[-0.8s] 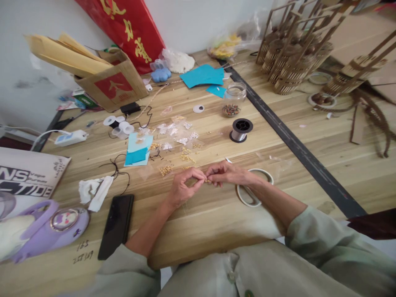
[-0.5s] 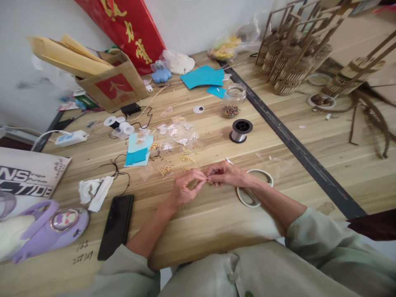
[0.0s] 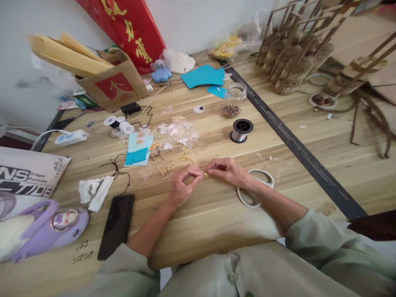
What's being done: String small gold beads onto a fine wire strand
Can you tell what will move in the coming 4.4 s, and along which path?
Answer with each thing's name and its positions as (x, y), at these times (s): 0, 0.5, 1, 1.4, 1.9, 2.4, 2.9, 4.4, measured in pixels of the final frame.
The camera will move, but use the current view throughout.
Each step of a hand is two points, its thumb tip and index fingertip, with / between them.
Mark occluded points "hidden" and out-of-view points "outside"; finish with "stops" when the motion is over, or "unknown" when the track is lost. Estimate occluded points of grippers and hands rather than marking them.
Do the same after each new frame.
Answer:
fine wire strand with gold beads: (206, 175) (206, 176) (208, 177) (212, 180) (210, 180) (209, 181) stops
left hand: (202, 177)/(203, 177) (204, 178)/(205, 179) (206, 182)/(208, 181) (207, 188)/(213, 188) (206, 187)/(211, 186) (206, 182)/(208, 181) (205, 178)/(204, 178) (208, 180)/(204, 179)

